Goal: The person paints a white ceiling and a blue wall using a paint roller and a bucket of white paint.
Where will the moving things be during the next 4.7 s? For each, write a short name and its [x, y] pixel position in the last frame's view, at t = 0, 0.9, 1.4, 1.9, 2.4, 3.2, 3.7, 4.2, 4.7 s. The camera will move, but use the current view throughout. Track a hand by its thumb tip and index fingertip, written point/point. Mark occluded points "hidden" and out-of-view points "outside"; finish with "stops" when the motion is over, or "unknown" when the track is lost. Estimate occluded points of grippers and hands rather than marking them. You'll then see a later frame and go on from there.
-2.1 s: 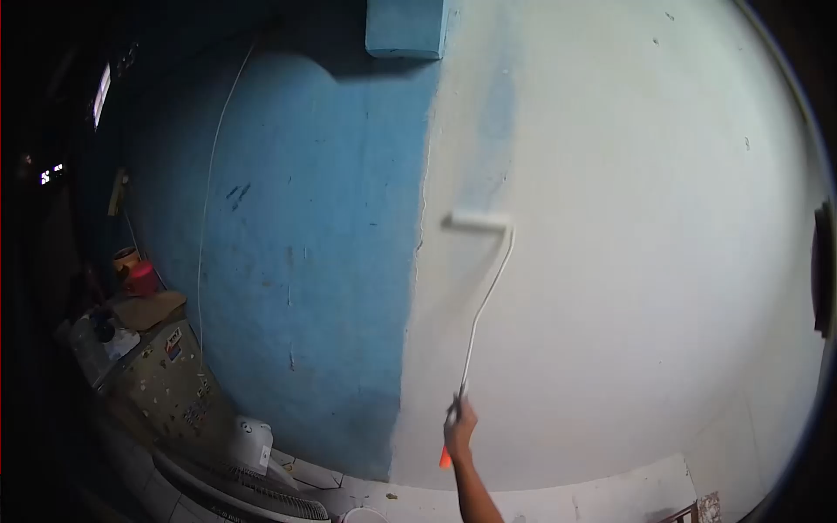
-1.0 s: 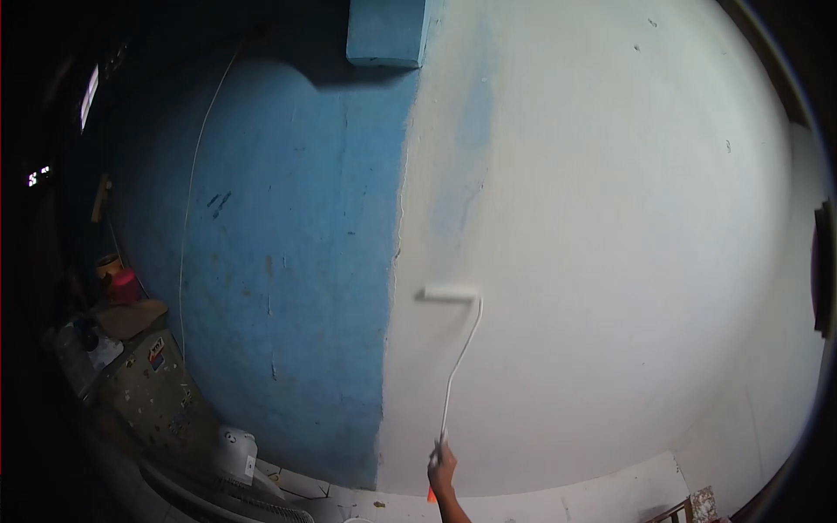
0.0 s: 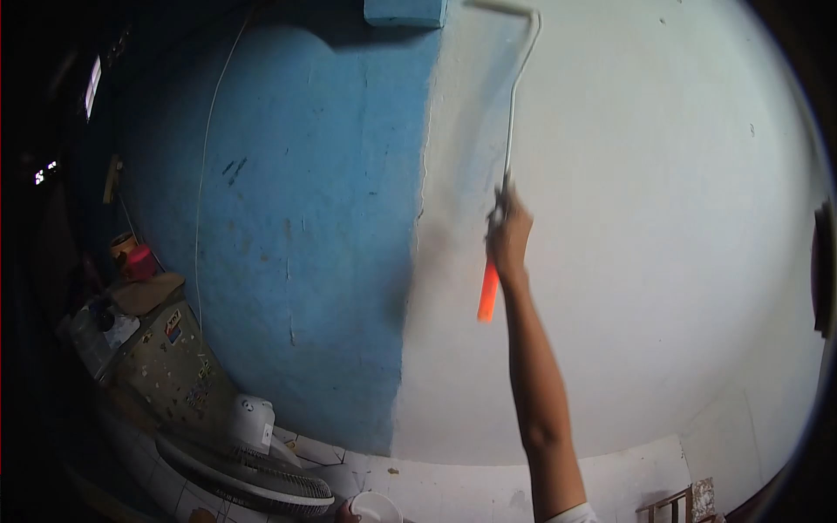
long paint roller with orange handle: [510, 128] [482, 422] [531, 460] [574, 491] [589, 488] [579, 510] [562, 518] stops
small white paint bucket: [374, 510] [394, 499] [473, 488] [555, 462] [546, 452] [550, 468] [523, 474] stops
left hand: [357, 514]/[345, 495] [380, 510]/[372, 491] unknown
right hand: [498, 213]/[505, 183] [485, 501]/[485, 495] unknown

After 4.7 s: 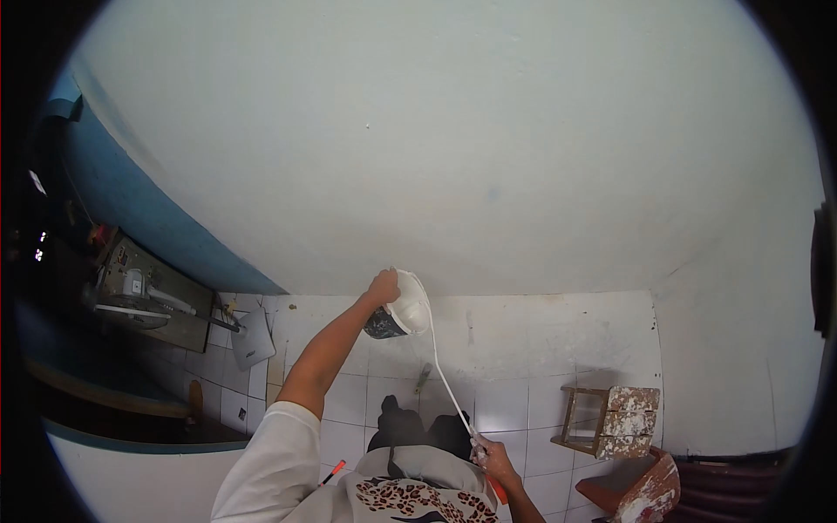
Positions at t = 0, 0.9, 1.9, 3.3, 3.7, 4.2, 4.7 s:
long paint roller with orange handle: [438, 367] [475, 371] [509, 342] [498, 348] [501, 357] [515, 361] [518, 364]
small white paint bucket: [399, 307] [438, 310] [456, 298] [430, 301] [452, 326] [460, 329] [463, 327]
left hand: [393, 290]/[391, 267] [433, 288]/[437, 279] [434, 283]/[447, 267] [403, 289]/[416, 272] [428, 312]/[444, 295] [435, 316]/[451, 299] [440, 314]/[454, 295]
right hand: [476, 448]/[470, 431] [498, 459]/[494, 443] [561, 429]/[557, 416] [554, 427]/[549, 417] [553, 429]/[549, 419] [563, 430]/[560, 421] [566, 433]/[562, 422]

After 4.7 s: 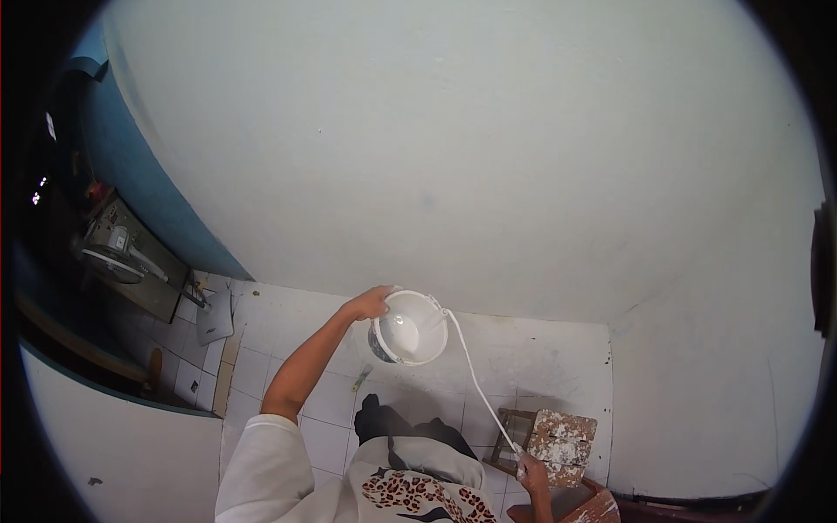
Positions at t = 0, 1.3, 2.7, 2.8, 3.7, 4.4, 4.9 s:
long paint roller with orange handle: [475, 380] [481, 380] [476, 370] [484, 374] [481, 371] [458, 291] [460, 279]
small white paint bucket: [409, 328] [420, 333] [429, 331] [427, 326] [404, 313] [390, 303] [388, 312]
left hand: [385, 310]/[404, 293] [395, 316]/[415, 301] [404, 318]/[422, 298] [401, 315]/[418, 294] [378, 309]/[382, 286] [367, 312]/[363, 293] [366, 320]/[364, 300]
right hand: [520, 466]/[518, 453] [526, 465]/[524, 454] [520, 450]/[519, 440] [524, 453]/[523, 442] [513, 451]/[512, 441] [449, 374]/[449, 366] [446, 344]/[450, 336]

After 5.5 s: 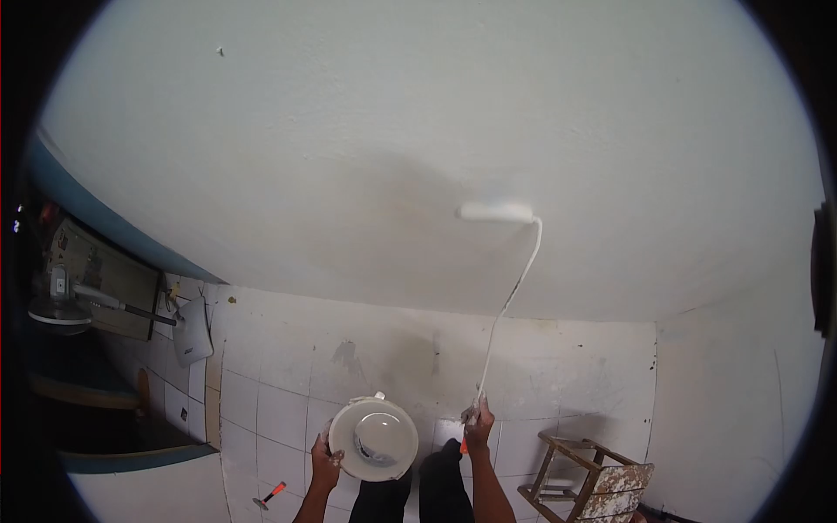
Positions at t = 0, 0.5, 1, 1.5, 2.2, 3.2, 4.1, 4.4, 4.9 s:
long paint roller with orange handle: [498, 318] [513, 274] [489, 315] [504, 288] [512, 302] [498, 317] [498, 329] [498, 330] [525, 262]
small white paint bucket: [373, 438] [378, 444] [379, 448] [382, 452] [380, 455] [384, 459] stops
left hand: [343, 454]/[333, 424] [350, 457]/[338, 427] [350, 461]/[340, 431] [351, 466]/[342, 436] [349, 468]/[341, 438] [352, 469]/[346, 440] stops
right hand: [474, 404]/[478, 388] [478, 370]/[481, 353] [464, 407]/[468, 391] [470, 387]/[475, 368] [475, 398]/[481, 380] [471, 412]/[476, 395] [476, 411]/[479, 397] [475, 415]/[480, 401] [493, 369]/[495, 351]

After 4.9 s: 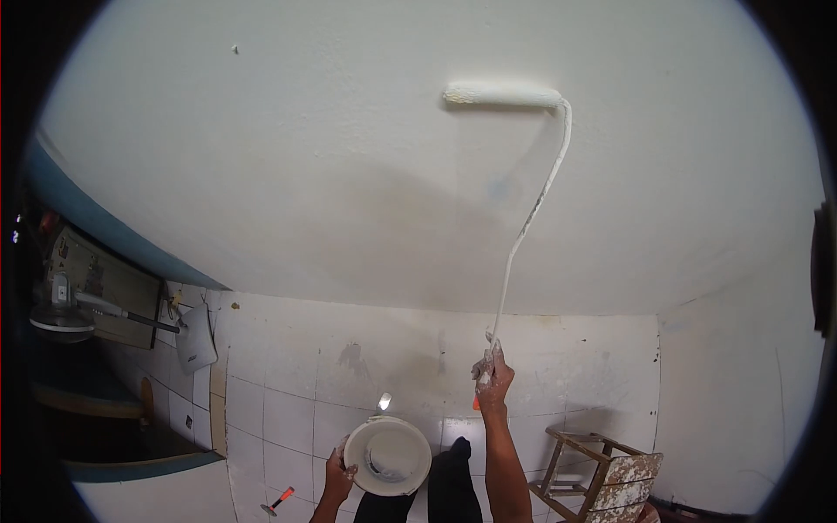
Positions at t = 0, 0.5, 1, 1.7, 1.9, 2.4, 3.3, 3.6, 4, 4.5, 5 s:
long paint roller with orange handle: [513, 252] [491, 316] [496, 295] [506, 331] [496, 336] [507, 308] [493, 312] [490, 322] [505, 260] [498, 295] [494, 316]
right hand: [488, 357]/[489, 339] [476, 402]/[478, 388] [475, 392]/[477, 377] [477, 419]/[481, 403] [467, 425]/[473, 412] [479, 398]/[481, 383] [477, 404]/[479, 388] [474, 408]/[476, 394] [483, 366]/[486, 348] [483, 387]/[483, 370] [476, 407]/[480, 391]

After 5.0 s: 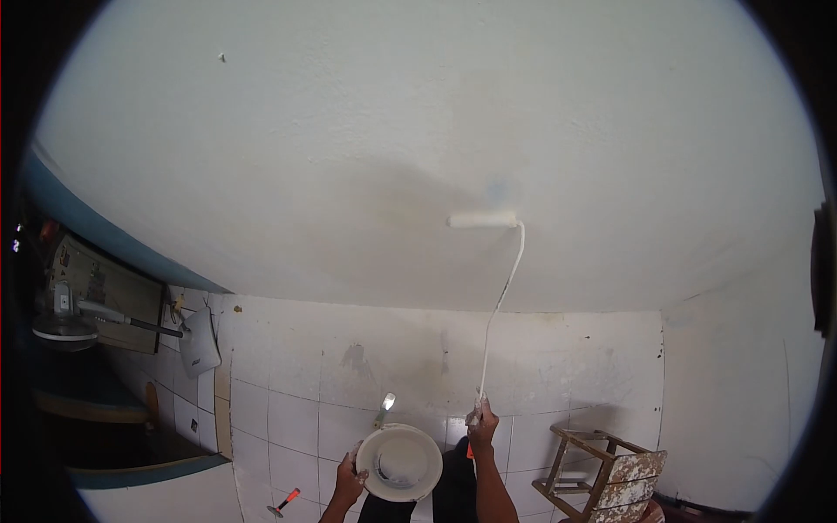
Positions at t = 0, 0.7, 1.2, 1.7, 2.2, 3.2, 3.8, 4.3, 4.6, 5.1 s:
long paint roller with orange handle: [492, 316] [508, 320] [503, 321] [501, 273] [506, 316] [512, 264] [514, 316] [500, 287] [494, 308] [503, 268]
left hand: [368, 473]/[361, 444] [367, 473]/[361, 445] [370, 472]/[363, 442] [375, 471]/[367, 441] [376, 469]/[369, 441] [369, 475]/[361, 447] [377, 479]/[368, 450] [366, 486]/[358, 460] [358, 477]/[348, 453] [362, 475]/[356, 450]
right hand: [475, 407]/[479, 391] [482, 409]/[483, 395] [479, 412]/[483, 399] [483, 376]/[483, 358] [485, 413]/[488, 397] [492, 357]/[494, 342] [496, 424]/[497, 411] [479, 389]/[482, 371] [478, 400]/[482, 386] [482, 373]/[485, 355]

